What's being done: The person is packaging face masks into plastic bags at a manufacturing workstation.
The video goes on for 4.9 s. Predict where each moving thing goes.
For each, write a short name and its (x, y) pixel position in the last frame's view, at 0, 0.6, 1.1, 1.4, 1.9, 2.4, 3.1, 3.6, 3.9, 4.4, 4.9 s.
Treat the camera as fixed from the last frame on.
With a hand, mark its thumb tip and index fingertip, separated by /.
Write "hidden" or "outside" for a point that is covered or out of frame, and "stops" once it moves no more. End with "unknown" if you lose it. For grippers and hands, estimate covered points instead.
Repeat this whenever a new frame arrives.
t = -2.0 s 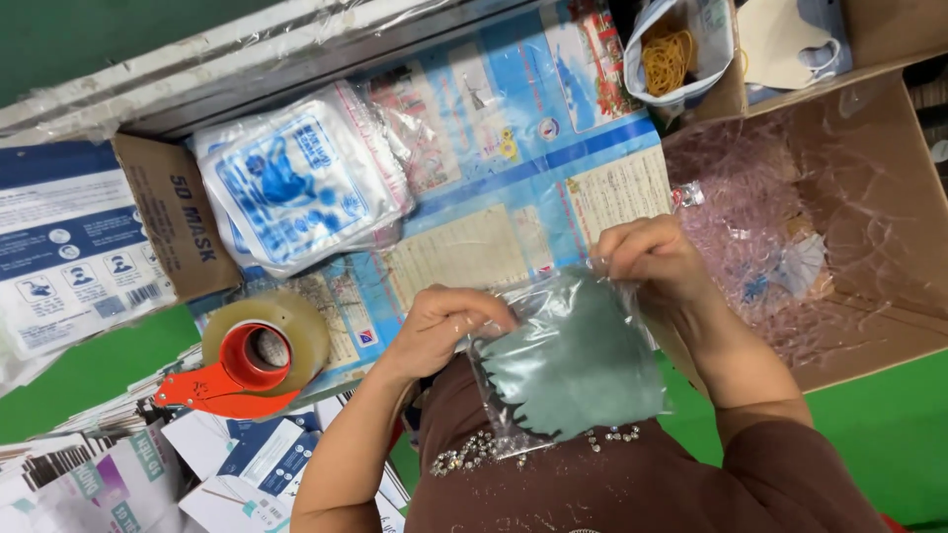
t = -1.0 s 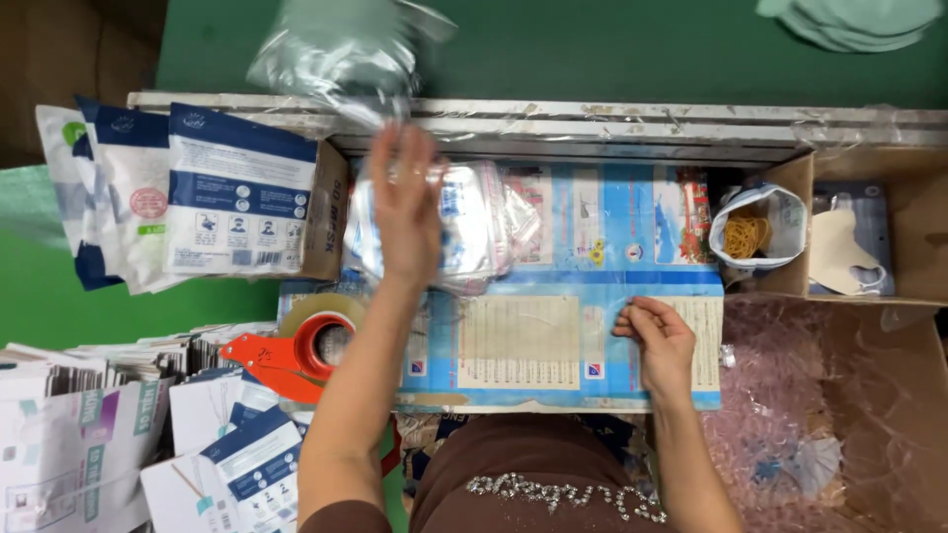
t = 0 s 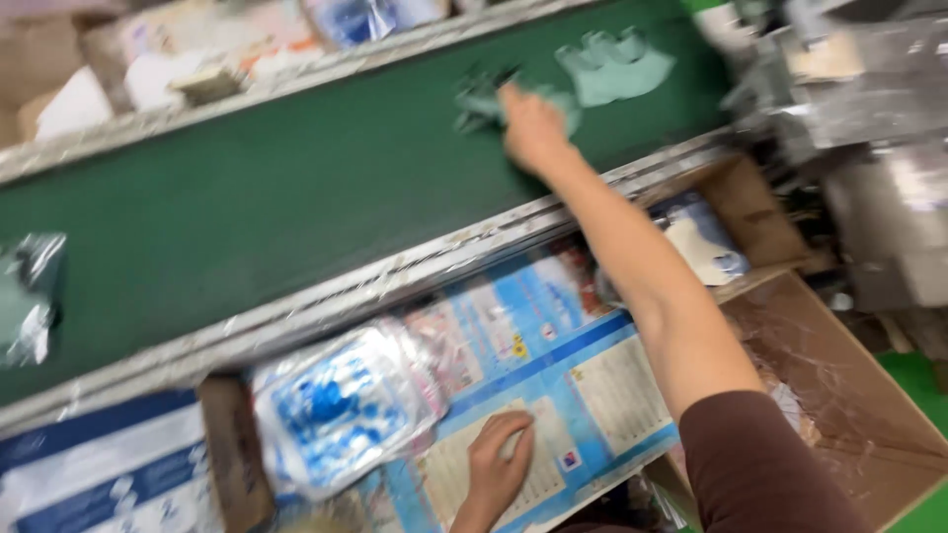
stack of green masks: (511, 107) (535, 405) (521, 407) (501, 440) (519, 452) (515, 469) (423, 343) (452, 386) (460, 435) (470, 457) (469, 426)
clear plastic bag: hidden hidden hidden hidden hidden hidden (351, 389) (391, 417) (428, 444) (486, 453) (481, 418)
left hand: (527, 433)/(522, 417) (512, 418)/(491, 365) (452, 457)/(484, 411) (501, 467)/(475, 405) (511, 472)/(506, 417) (503, 475)/(529, 438) (374, 371)/(368, 368) (422, 443)/(420, 430) (429, 461)/(391, 427) (485, 460)/(466, 424) (461, 438)/(441, 444)
right hand: (514, 127)/(507, 92) (549, 414)/(532, 357) (544, 454)/(535, 412) (524, 448)/(505, 395) (521, 450)/(503, 411) (529, 447)/(498, 407) (429, 377)/(423, 351) (454, 422)/(445, 395) (475, 466)/(459, 429) (519, 447)/(496, 433) (527, 372)/(531, 356)

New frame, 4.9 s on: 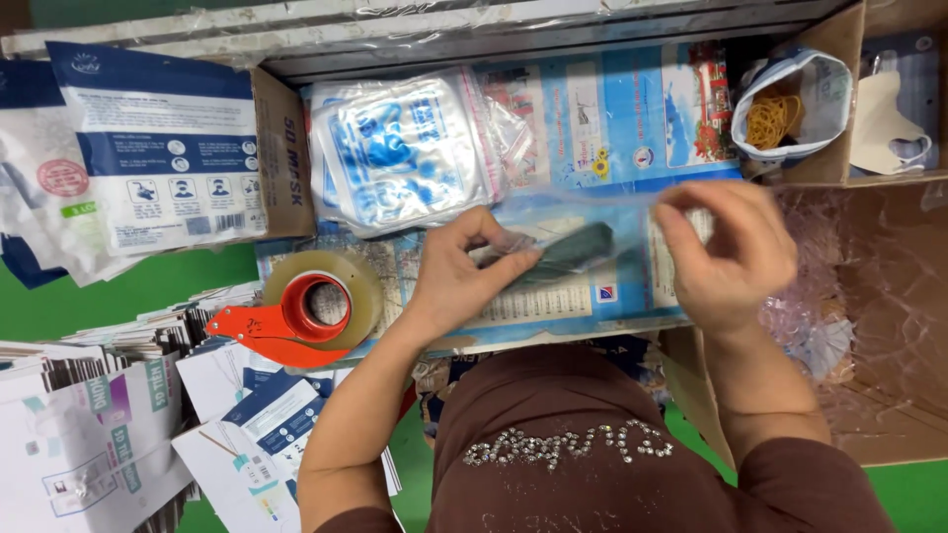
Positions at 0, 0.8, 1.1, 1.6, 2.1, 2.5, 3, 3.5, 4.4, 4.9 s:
stack of green masks: (560, 252) (586, 298) (611, 287) (664, 322) (669, 326) (628, 282) outside stops
clear plastic bag: (560, 246) (587, 286) (612, 278) (666, 312) (669, 325) (628, 282) outside stops
thin pink peel-off strip: (607, 198) (694, 189) hidden hidden hidden hidden hidden hidden hidden hidden
left hand: (531, 258)/(506, 254) (546, 264)/(541, 189) (560, 261)/(576, 230) (583, 274)/(606, 247) (533, 309)/(551, 316) (551, 246)/(554, 235) (576, 206)/(581, 179) (627, 276)/(637, 239) (629, 274)/(637, 236) (633, 278)/(641, 246)
right hand: (654, 217)/(673, 199) (690, 159)/(701, 157) (865, 296)/(861, 305) (659, 301)/(654, 272) (687, 316)/(671, 309) (668, 222)/(675, 184) (638, 184)/(642, 172) (648, 187)/(651, 174) (649, 186)/(652, 172) outside

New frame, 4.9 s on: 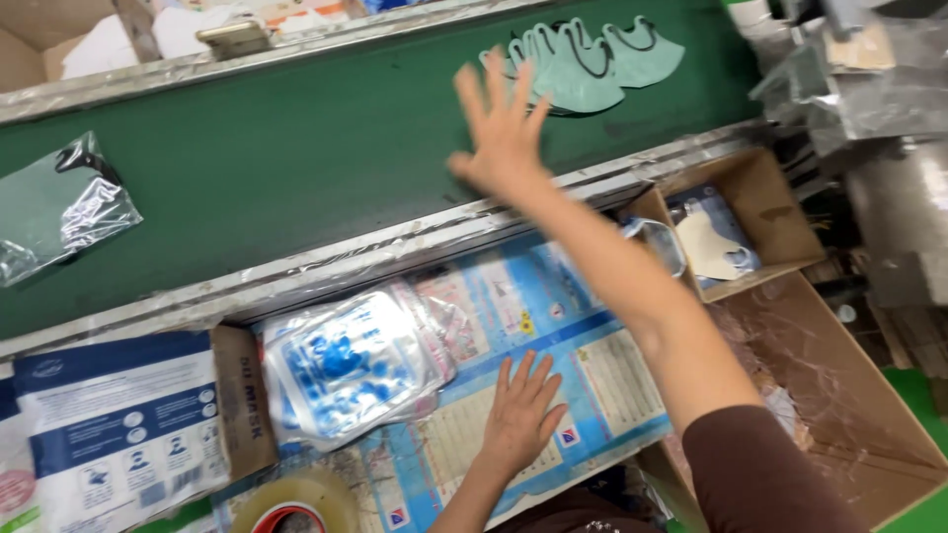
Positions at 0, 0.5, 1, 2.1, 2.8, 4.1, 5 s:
stack of green masks: (560, 71) (493, 138) (480, 377) (507, 438) (429, 313) (465, 431) (487, 420)
clear plastic bag: hidden hidden hidden hidden (313, 366) (462, 429) (481, 410)
left hand: (563, 407)/(557, 378) (538, 404)/(489, 351) (490, 406)/(452, 350) (501, 442)/(500, 414) (365, 356)/(347, 342) (481, 448)/(456, 391) (459, 423)/(447, 408)
right hand: (460, 163)/(477, 72) (525, 169)/(509, 125) (497, 404)/(485, 342) (507, 420)/(493, 391) (426, 348)/(421, 319) (491, 447)/(474, 424) (537, 342)/(533, 340)

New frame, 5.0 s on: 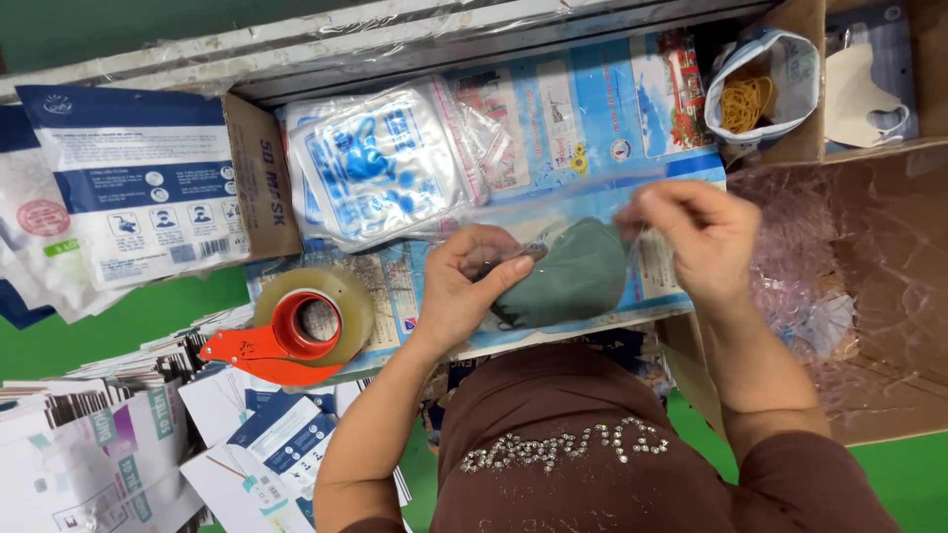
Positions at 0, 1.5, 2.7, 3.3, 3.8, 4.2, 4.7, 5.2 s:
stack of green masks: (563, 275) (604, 302) (583, 300) outside stops
clear plastic bag: (560, 264) (609, 290) (586, 300) outside stops
thin pink peel-off strip: (585, 192) (743, 296) hidden hidden hidden hidden hidden hidden
left hand: (526, 268)/(516, 248) (564, 262)/(587, 239) (512, 276)/(504, 272) (595, 229)/(602, 220) (599, 244)/(607, 232) stops
right hand: (650, 200)/(646, 195) (742, 298)/(754, 274) (665, 237)/(670, 215) (642, 185)/(647, 171) (640, 193)/(645, 180) (638, 193)/(644, 180) (638, 194)/(643, 179) (559, 15)/outside

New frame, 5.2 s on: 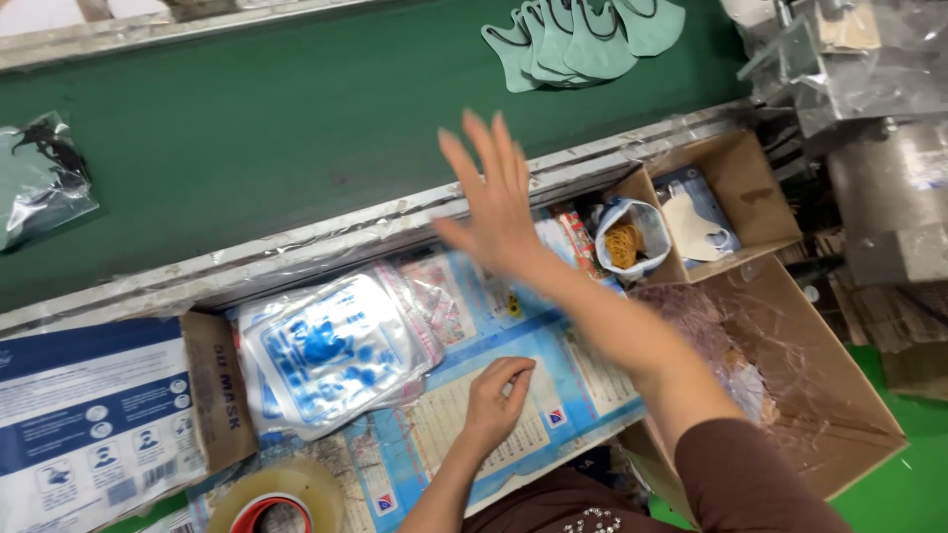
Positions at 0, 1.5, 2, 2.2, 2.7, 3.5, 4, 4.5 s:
stack of green masks: (563, 44) (582, 417) (480, 401) (497, 417) (504, 422) (396, 319) (423, 354) (442, 416)
clear plastic bag: hidden hidden hidden hidden hidden (311, 358) (331, 381) (404, 425)
left hand: (526, 373)/(529, 363) (362, 412)/(461, 394) (485, 427)/(461, 378) (480, 438)/(477, 392) (494, 434)/(508, 398) (354, 337)/(344, 332) (380, 401)/(379, 395) (421, 439)/(388, 403)
right hand: (443, 216)/(455, 138) (530, 418)/(514, 378) (500, 421)/(486, 359) (505, 411)/(491, 375) (509, 411)/(494, 370) (406, 346)/(400, 306) (429, 380)/(424, 347) (462, 438)/(446, 390)

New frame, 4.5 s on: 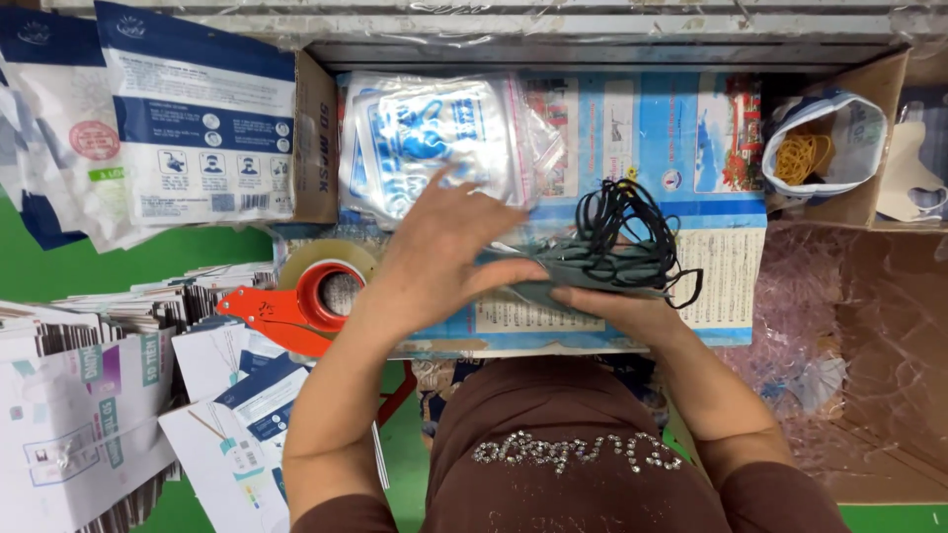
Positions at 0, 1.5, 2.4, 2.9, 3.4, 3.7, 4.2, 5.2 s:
stack of green masks: (592, 264) (663, 278) (733, 274) (826, 307) (781, 327) (746, 290) outside outside
clear plastic bag: (515, 258) (656, 267) (730, 263) (815, 298) (772, 330) (739, 293) outside outside
thin pink peel-off strip: hidden (752, 279) (910, 379) hidden hidden hidden hidden hidden
left hand: (542, 278)/(521, 227) (589, 291)/(582, 263) (597, 272)/(610, 241) (619, 291)/(637, 267) (549, 325)/(563, 331) (564, 298)/(555, 289) (569, 186)/(568, 169) (628, 274)/(639, 270)
right hand: (559, 296)/(561, 243) (727, 242)/(733, 239) outside (696, 325)/(693, 291) (694, 345)/(692, 326) (696, 269)/(703, 245) (664, 196)/(668, 183) (667, 203)/(672, 192)

